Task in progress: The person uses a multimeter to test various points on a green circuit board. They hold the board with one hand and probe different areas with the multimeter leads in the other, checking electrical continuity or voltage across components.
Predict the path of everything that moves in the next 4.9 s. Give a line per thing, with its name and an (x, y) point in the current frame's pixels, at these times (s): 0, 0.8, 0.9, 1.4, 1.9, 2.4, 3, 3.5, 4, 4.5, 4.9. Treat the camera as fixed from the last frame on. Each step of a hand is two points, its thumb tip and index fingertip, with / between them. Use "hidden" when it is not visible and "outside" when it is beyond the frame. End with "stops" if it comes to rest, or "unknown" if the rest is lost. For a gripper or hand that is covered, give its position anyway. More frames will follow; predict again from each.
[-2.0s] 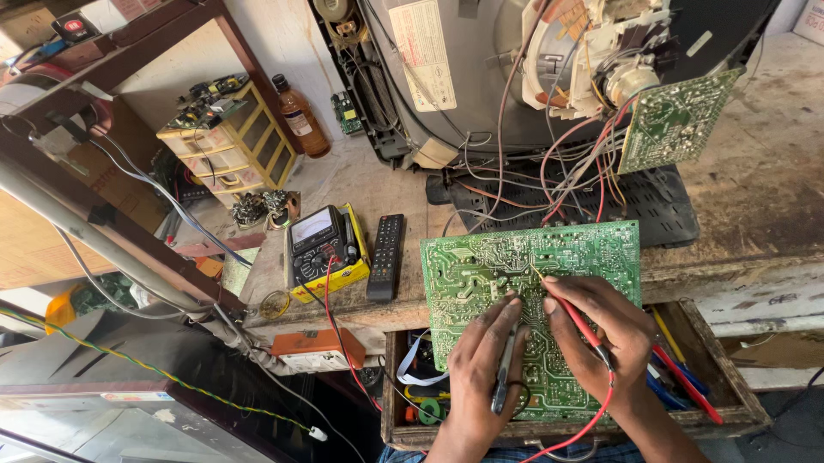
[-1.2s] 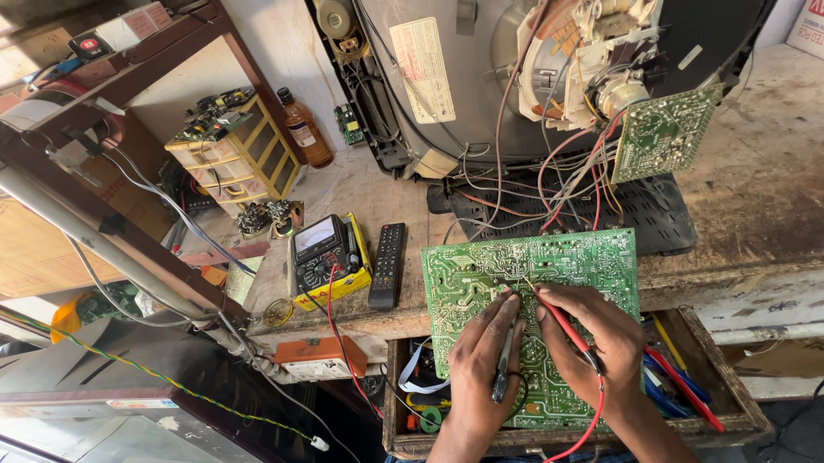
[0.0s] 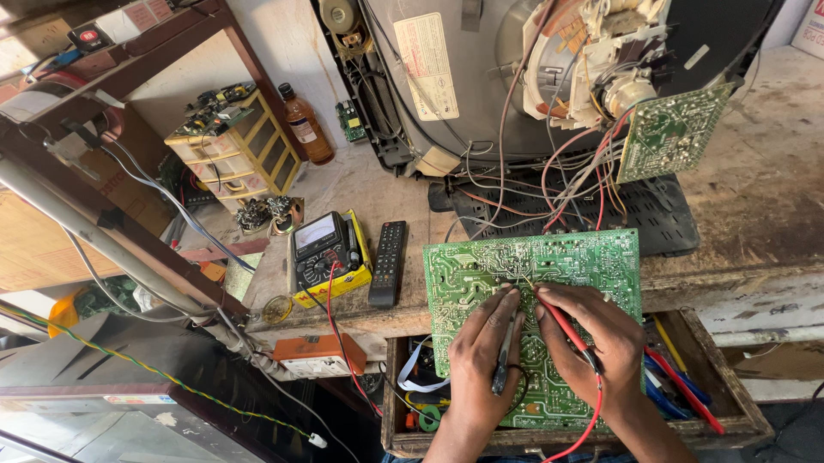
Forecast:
left hand: (512, 324)/(513, 290) (509, 345)/(516, 295) (518, 330)/(518, 294) (523, 343)/(518, 293) (525, 347)/(517, 293) (523, 344)/(518, 296) (523, 355)/(516, 291) (506, 337)/(506, 290) (509, 332)/(507, 289) (512, 327)/(510, 290) (516, 333)/(511, 290)

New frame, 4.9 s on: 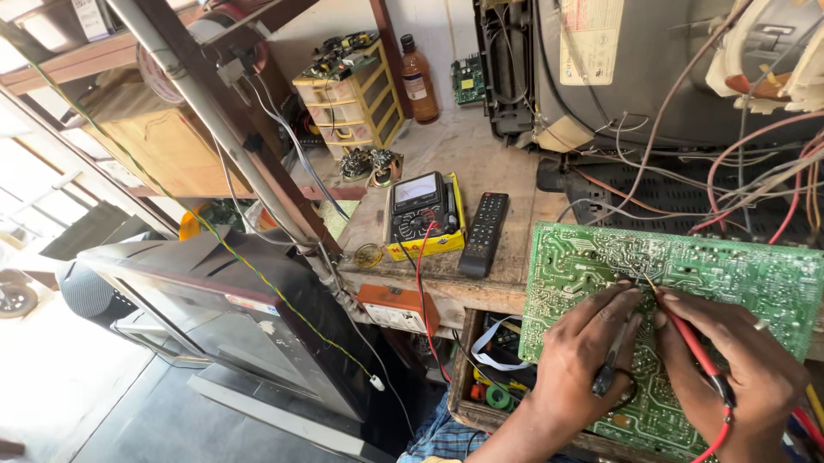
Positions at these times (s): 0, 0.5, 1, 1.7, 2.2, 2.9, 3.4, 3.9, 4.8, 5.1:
left hand: (624, 343)/(632, 295) (619, 339)/(632, 294) (624, 327)/(633, 292) (619, 344)/(635, 305) (623, 338)/(633, 294) (627, 329)/(639, 290) (622, 328)/(636, 289) (623, 341)/(636, 291) (630, 324)/(643, 290) (633, 323)/(644, 291)

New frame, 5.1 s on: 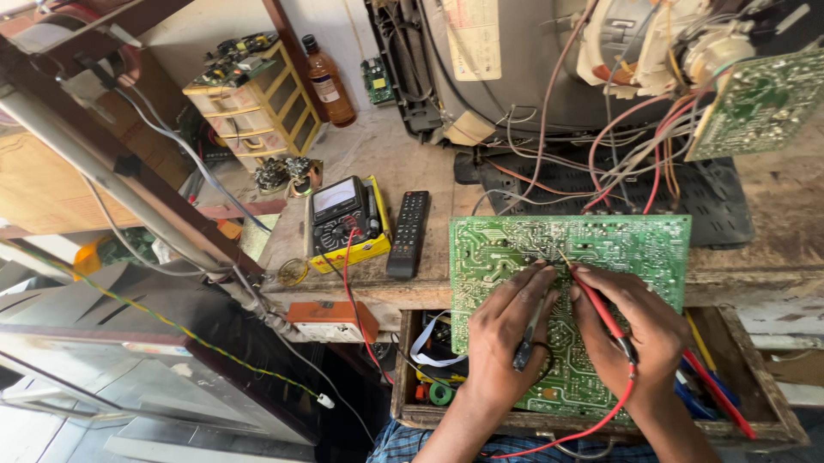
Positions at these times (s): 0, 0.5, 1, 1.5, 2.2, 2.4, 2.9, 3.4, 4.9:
red multimeter probe: (603, 311) (600, 309) (593, 328) (550, 336) (526, 317) stops
grey and black multimeter probe: (529, 331) (529, 331) (537, 341) (550, 344) (607, 322) (605, 323) (605, 323) (604, 313) (609, 324)
left hand: (547, 298)/(550, 268) (542, 302)/(543, 275) (539, 343)/(540, 268) (538, 320)/(540, 283) (542, 292)/(540, 272) stops
right hand: (581, 290)/(586, 266) (576, 286)/(583, 271) (574, 306)/(586, 291) (567, 310)/(570, 292) (573, 294)/(581, 267) (570, 295)/(578, 267) (571, 295)/(577, 269) (574, 288)/(579, 261) (572, 297)/(579, 269)

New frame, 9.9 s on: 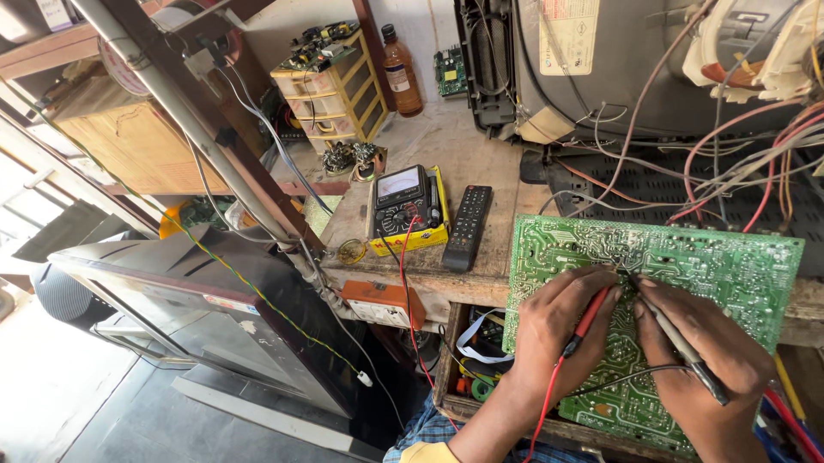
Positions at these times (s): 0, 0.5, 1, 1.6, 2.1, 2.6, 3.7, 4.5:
large green circuit board: (640, 320) (640, 320) (621, 329) (604, 319) (609, 318) (617, 327) (608, 327) (611, 331)
red multimeter probe: (587, 319) (546, 331) (452, 342) (462, 338) (460, 325) stops
grey and black multimeter probe: (678, 341) (677, 345) (792, 344) (774, 368) (746, 408) (739, 423) (698, 421) (708, 405)
left hand: (612, 296)/(610, 276) (575, 311)/(570, 290) (479, 321)/(484, 311) (488, 322)/(491, 317) (482, 311)/(485, 301) (486, 344)/(485, 293) (504, 339)/(490, 288) (506, 340)/(490, 288)
right hand: (643, 308)/(651, 278) (640, 308)/(650, 286) (735, 308)/(762, 283) (713, 340)/(738, 307) (701, 376)/(721, 354) (703, 394)/(728, 375) (665, 376)/(680, 358) (667, 358)/(681, 340)

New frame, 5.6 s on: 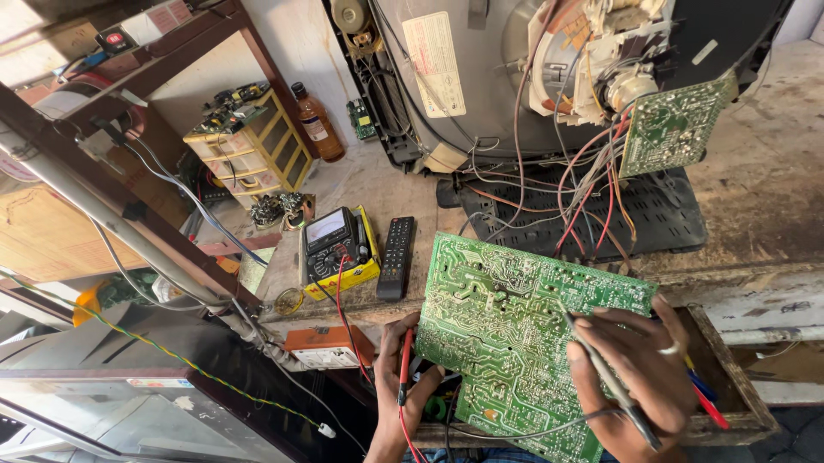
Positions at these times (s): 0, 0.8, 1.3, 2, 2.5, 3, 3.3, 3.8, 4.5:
red multimeter probe: (406, 360) (407, 359) (402, 358) (402, 358) (400, 360) (406, 374) (469, 363) (492, 343) (489, 341)
grey and black multimeter probe: (610, 381) (561, 338) (560, 341) (559, 339) (559, 338) (572, 343) (580, 324) (573, 325) (567, 325)
left hand: (442, 369)/(422, 316) (443, 369)/(421, 316) (437, 365)/(409, 313) (435, 365)/(410, 313) (434, 360)/(408, 312) (422, 347)/(407, 319) (487, 338)/(480, 319) (505, 318)/(504, 294) (505, 318)/(502, 295)
right hand: (572, 347)/(580, 326) (532, 318)/(530, 297) (529, 320)/(528, 295) (528, 319)/(527, 295) (531, 319)/(528, 293) (536, 316)/(535, 295) (542, 303)/(540, 279) (536, 307)/(533, 282) (532, 308)/(528, 280)

